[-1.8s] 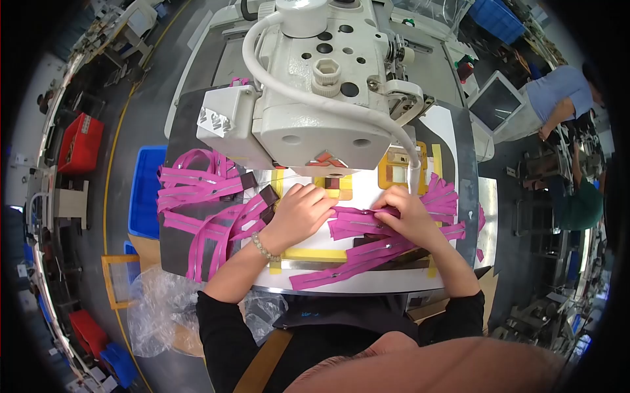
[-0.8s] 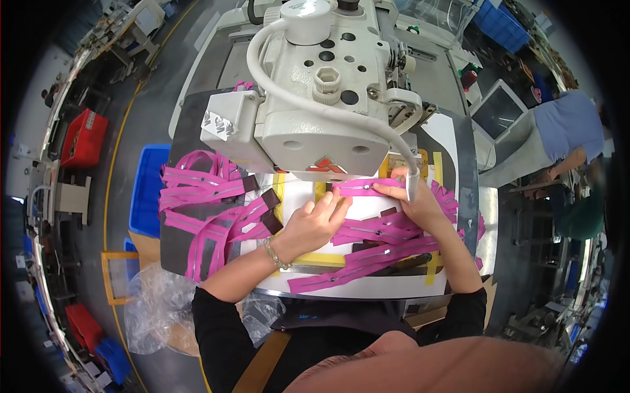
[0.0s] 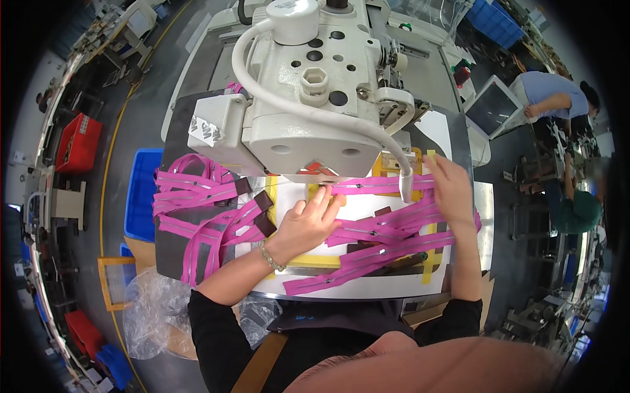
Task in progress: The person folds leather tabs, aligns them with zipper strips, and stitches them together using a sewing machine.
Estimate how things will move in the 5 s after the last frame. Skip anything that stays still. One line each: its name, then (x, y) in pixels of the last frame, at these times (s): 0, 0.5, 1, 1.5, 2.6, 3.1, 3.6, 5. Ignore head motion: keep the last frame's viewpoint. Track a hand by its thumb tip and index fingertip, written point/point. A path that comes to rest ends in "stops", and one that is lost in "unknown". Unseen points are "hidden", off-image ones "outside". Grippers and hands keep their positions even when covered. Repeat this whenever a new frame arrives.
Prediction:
left hand: (335, 222)/(339, 196) (336, 225)/(338, 197) (337, 224)/(338, 198) (336, 255)/(349, 244) (337, 236)/(336, 217) stops
right hand: (437, 180)/(426, 158) (392, 201)/(378, 191) (390, 200)/(378, 190) (369, 148)/(359, 138) (381, 200)/(368, 191) (387, 205)/(377, 197) (386, 202)/(373, 192) (393, 203)/(374, 194)

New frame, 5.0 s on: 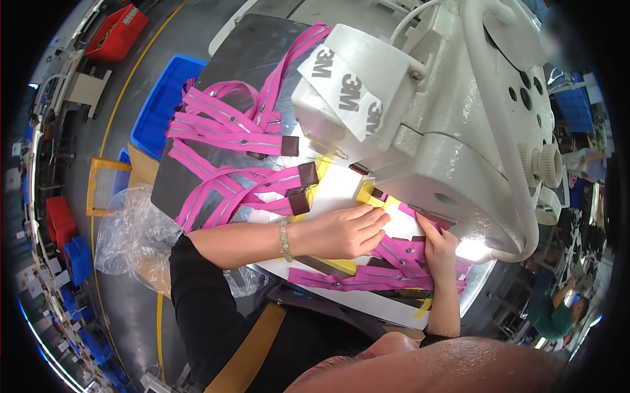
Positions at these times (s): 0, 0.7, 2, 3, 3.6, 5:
left hand: (367, 244)/(377, 228) (367, 260)/(382, 233) (363, 257)/(379, 232) stops
right hand: (431, 234)/(420, 217) (421, 236)/(419, 217) (418, 231)/(418, 217) (424, 231)/(413, 218) (421, 229)/(412, 219) (413, 232)/(412, 215)

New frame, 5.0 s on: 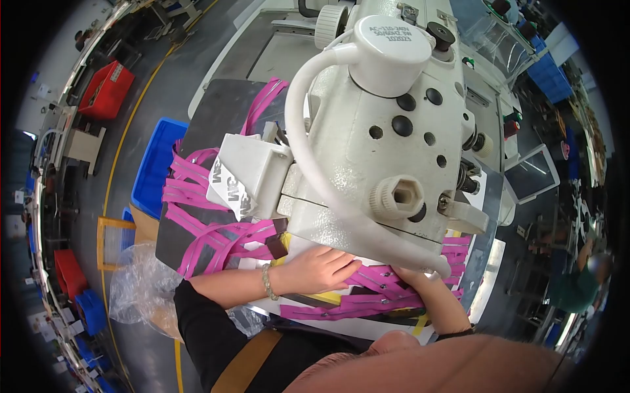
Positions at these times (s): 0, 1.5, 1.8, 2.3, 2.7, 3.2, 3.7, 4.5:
pink zipper strip: hidden hidden hidden hidden (425, 249) (413, 243) (420, 252) (417, 250)
left hand: (341, 288)/(356, 264) (341, 287)/(353, 265) (343, 287)/(353, 262) (344, 286)/(354, 260) (346, 287)/(354, 262) (346, 286)/(353, 264) (336, 256)/(336, 244) (330, 243)/(344, 230)
right hand: (388, 257)/(383, 242) (386, 261)/(380, 243) (376, 256)/(377, 240) (380, 247)/(375, 233) (377, 257)/(372, 248) (375, 255)/(369, 245) (365, 255)/(364, 244) (365, 255)/(365, 244)

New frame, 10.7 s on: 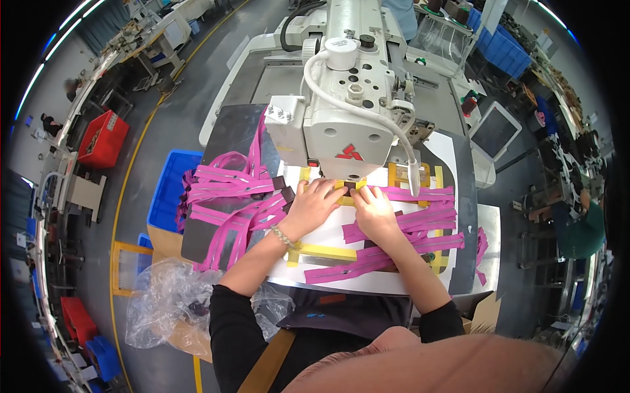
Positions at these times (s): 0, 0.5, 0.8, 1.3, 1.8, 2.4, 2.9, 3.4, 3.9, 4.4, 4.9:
pink zipper strip: (402, 195) (400, 194) (400, 193) (401, 193) (400, 192) (398, 188) (397, 180) (398, 181) (399, 193) stops
bunch of pink zippers with leather tabs: (236, 218) (236, 218) (236, 218) (236, 218) (236, 218) (236, 218) (236, 218) (236, 218) (234, 222) (222, 219) (220, 224)
left hand: (336, 207)/(343, 190) (339, 206)/(345, 189) (339, 206)/(346, 188) (338, 205)/(346, 188) (337, 205)/(346, 188) (329, 199)/(333, 180) (339, 192)/(332, 180) (327, 203)/(321, 176) (307, 236)/(298, 193) (196, 224)/(170, 201) (278, 241)/(290, 226)
right hand: (359, 209)/(355, 191) (359, 210)/(355, 191) (361, 207)/(357, 195) (363, 207)/(361, 200) (364, 209)/(360, 200) (361, 203)/(355, 194) (367, 198)/(361, 188) (367, 198)/(361, 189) (364, 214)/(360, 201) stops

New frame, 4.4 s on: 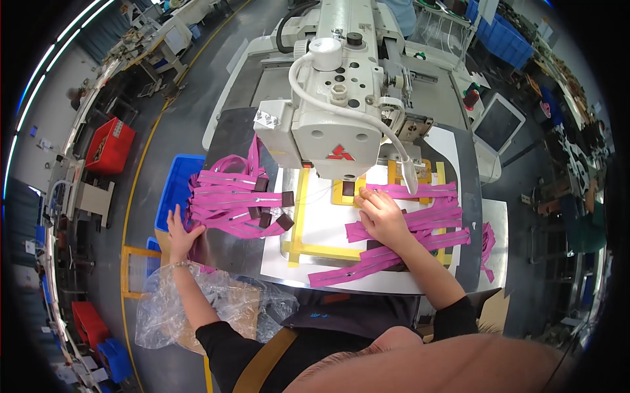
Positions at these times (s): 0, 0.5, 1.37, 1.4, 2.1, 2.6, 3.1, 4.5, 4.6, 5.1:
pink zipper strip: (399, 191) (399, 193) (398, 194) (398, 194) (404, 194) (401, 193) (389, 213) (389, 239) (367, 255) (283, 207)
dark brown leather tab: (348, 188) (348, 188) (348, 188) (348, 188) (348, 188) (348, 188) (352, 192) (359, 204) (352, 211) (280, 174)
left hand: (201, 227)/(175, 205) (272, 243)/(282, 228) (346, 310)/(348, 287) (351, 308)/(353, 285) (329, 204)/(319, 181) (335, 203)/(321, 193) (334, 197)/(324, 198) (353, 212)/(351, 194) (352, 210)/(345, 197) (255, 165)/(269, 173)
right hand: (364, 212)/(360, 201) (363, 213)/(358, 200) (363, 215)/(358, 201) (363, 215)/(358, 201) (367, 199)/(364, 188) (376, 188)/(384, 178) (372, 213)/(380, 219) (383, 249)/(388, 241) (365, 269)/(369, 260) (357, 316)/(326, 299)

